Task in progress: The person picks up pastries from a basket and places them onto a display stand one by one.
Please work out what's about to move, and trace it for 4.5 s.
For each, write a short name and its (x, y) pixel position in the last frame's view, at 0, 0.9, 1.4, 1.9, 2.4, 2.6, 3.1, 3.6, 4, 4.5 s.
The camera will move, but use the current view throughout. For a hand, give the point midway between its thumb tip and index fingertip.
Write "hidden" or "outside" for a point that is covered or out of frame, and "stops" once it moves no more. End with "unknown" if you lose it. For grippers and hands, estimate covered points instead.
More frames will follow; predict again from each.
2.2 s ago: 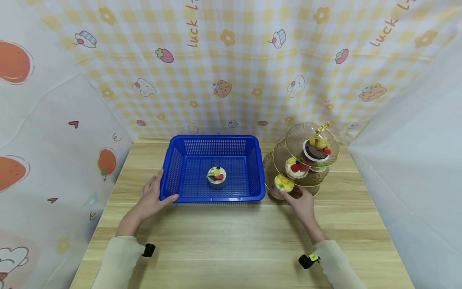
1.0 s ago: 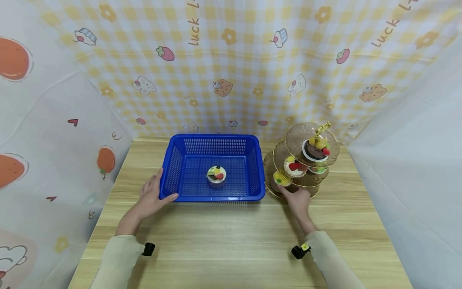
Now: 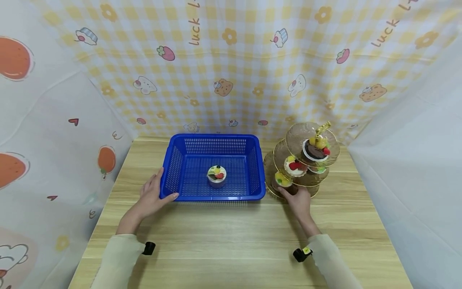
white cream cupcake with mixed fruit: (217, 175) (217, 175) (217, 175) (217, 175) (217, 175) (217, 175) (217, 175) (216, 175) (212, 170) (210, 156)
right hand: (283, 185) (283, 193) (248, 177) (224, 170) (216, 173) (215, 174) (215, 174) (214, 176) (210, 171) (208, 157)

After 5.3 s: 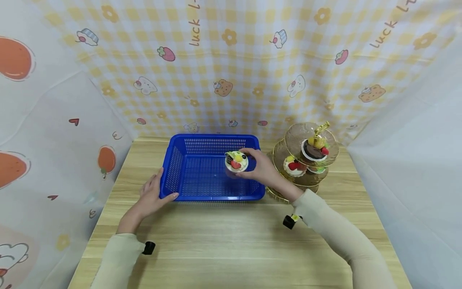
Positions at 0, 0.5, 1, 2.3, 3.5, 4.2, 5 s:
white cream cupcake with mixed fruit: (236, 162) (258, 178) (278, 199) (310, 192) (309, 184) hidden hidden
right hand: (235, 164) (259, 179) (278, 202) (312, 192) (309, 182) (305, 178) unknown

